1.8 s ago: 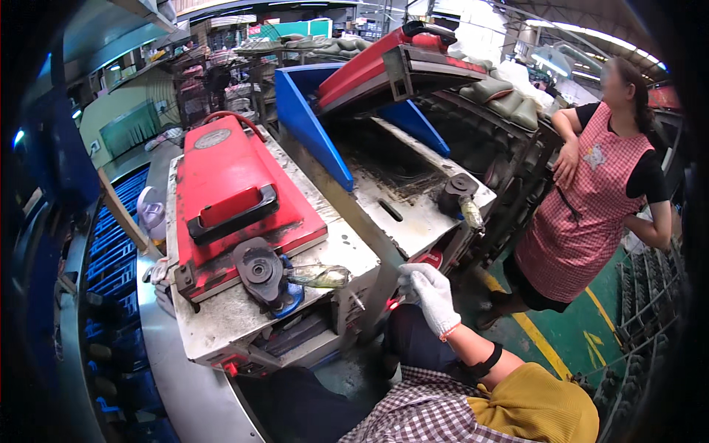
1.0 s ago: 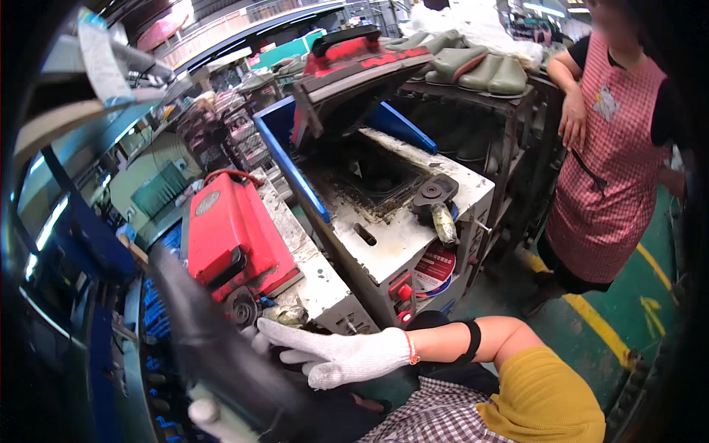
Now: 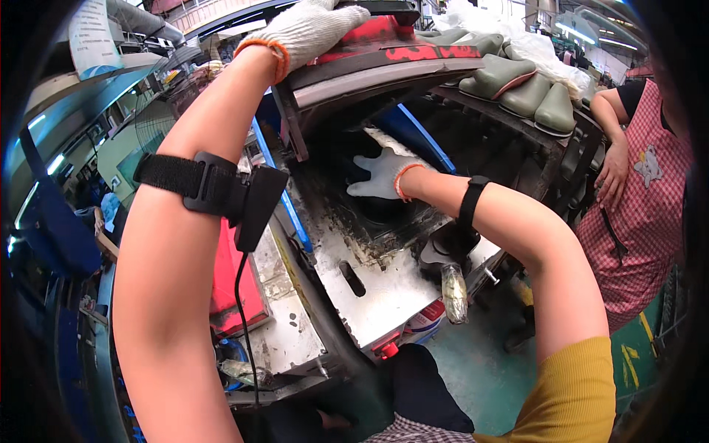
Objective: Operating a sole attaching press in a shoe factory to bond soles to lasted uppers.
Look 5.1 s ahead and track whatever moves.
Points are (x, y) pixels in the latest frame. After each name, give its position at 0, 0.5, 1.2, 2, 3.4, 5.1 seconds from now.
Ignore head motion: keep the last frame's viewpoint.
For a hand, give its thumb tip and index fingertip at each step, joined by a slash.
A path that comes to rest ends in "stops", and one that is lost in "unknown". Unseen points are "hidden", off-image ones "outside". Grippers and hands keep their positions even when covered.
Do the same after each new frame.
red press lid with black handle and blue surround: (371, 61) (388, 129) (364, 158) (355, 168) stops
black cam latch with taped lever: (449, 266) (449, 266) (453, 241) (471, 241) stops
left hand: (364, 17)/(357, 14) (387, 107)/(385, 80) (389, 219)/(408, 191) (196, 298)/(184, 300) (219, 293)/(204, 295) (216, 290)/(202, 298)
right hand: (349, 192)/(359, 158) (418, 265)/(416, 239) (499, 237)/(492, 223) (415, 197)/(411, 192) (421, 195)/(419, 191) (423, 197)/(420, 190)

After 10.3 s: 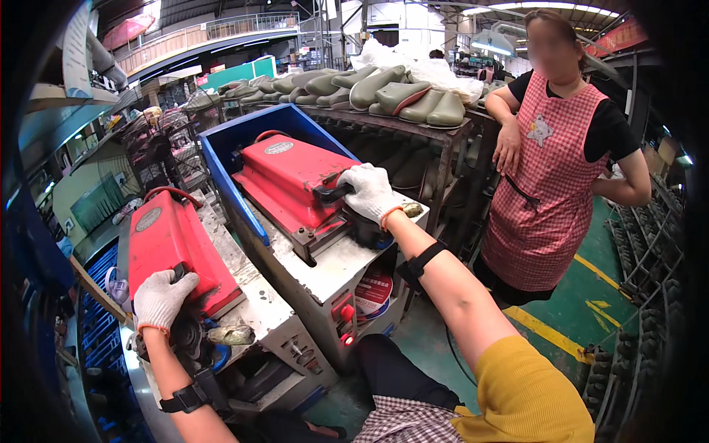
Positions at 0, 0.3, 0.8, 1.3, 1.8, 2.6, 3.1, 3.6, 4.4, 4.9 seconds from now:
red press lid with black handle: (175, 255) (175, 255) (175, 255) (163, 256) (125, 192) (120, 207) stops
black cam latch with taped lever: (204, 334) (204, 334) (190, 345) (192, 348) (190, 354) stops
black shoe on a last: hidden hidden hidden hidden hidden (136, 366) (137, 442) outside outside hidden
black shoe on a last: hidden hidden hidden hidden hidden hidden hidden hidden outside (141, 319)
left hand: (194, 278)/(182, 290) (190, 281)/(178, 291) (182, 286)/(178, 303) (147, 249)/(142, 251) (112, 252)/(95, 204) (102, 385)/(116, 346) (121, 435)/(124, 434) unknown
right hand: (347, 194)/(343, 187) (276, 259)/(266, 236) (199, 381)/(180, 358) (198, 407)/(180, 397) (160, 309)/(158, 269) (142, 371)/(131, 331) (255, 302)/(243, 290) (270, 299)/(262, 291) (221, 325)/(207, 320) (135, 302)/(134, 284)

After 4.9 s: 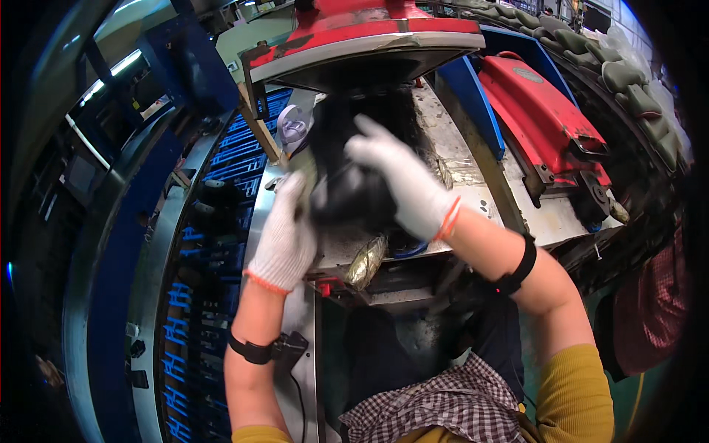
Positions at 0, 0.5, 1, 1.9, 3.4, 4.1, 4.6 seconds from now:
red press lid with black handle: (363, 42) (371, 39) (381, 108) (389, 120) (379, 122) stops
black cam latch with taped lever: (374, 246) (374, 246) (374, 246) (418, 218) (409, 214) stops
black shoe on a last: (346, 166) (377, 130) hidden hidden hidden hidden hidden
left hand: (287, 165)/(320, 157) outside (419, 64)/(387, 90) (420, 166)/(399, 173) (416, 125)/(403, 158) stops
right hand: (354, 144)/(347, 125) (350, 143)/(364, 121) (417, 252)/(405, 239) (487, 229)/(454, 226) (601, 177)/(600, 185) unknown

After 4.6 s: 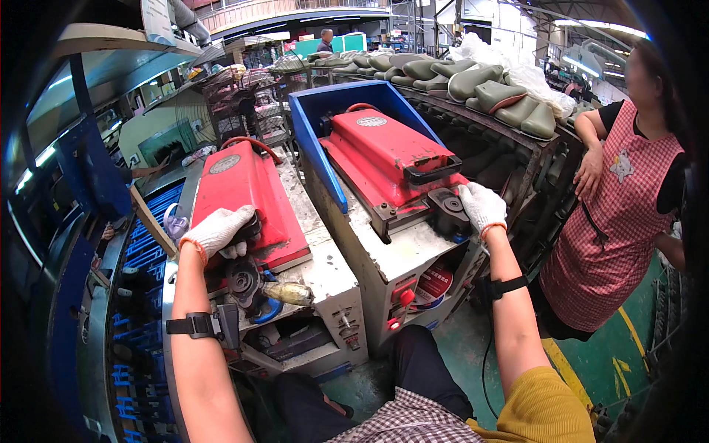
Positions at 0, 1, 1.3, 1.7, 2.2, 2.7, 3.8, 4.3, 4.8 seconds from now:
red press lid with black handle and blue surround: (387, 156) (387, 156) (387, 156) (389, 153) (396, 140) (400, 64) (298, 131) stops
black shoe on a last: hidden hidden hidden hidden hidden (394, 172) (144, 361) (126, 378) hidden
left hand: (252, 206)/(250, 238) (250, 211)/(250, 237) (249, 196)/(249, 191) (410, 201)/(405, 169) (413, 177)/(398, 139) (394, 61)/(376, 40) (148, 379)/(152, 376) (132, 370)/(127, 386) outside

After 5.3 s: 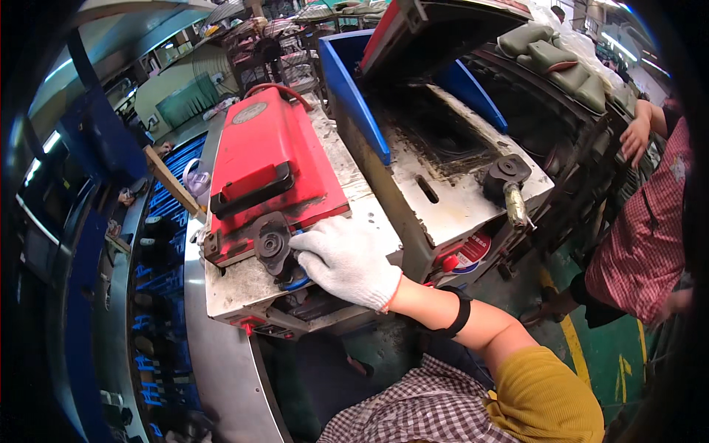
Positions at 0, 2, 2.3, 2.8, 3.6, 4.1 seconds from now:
red press lid with black handle and blue surround: (432, 33) (441, 101) (429, 103) stops
black cam latch with taped lever: (508, 184) (508, 184) (516, 173) (528, 174) stops
left hand: (171, 429)/(173, 422) (498, 80)/(479, 76) (495, 137)/(481, 133) (492, 148)/(485, 132) (294, 187)/(277, 199) (297, 178)/(270, 192)
right hand: (310, 257)/(299, 243) (493, 230)/(491, 208) (519, 219)/(516, 206) (490, 136)/(489, 123) (480, 143)/(478, 133) (492, 131)/(492, 122)

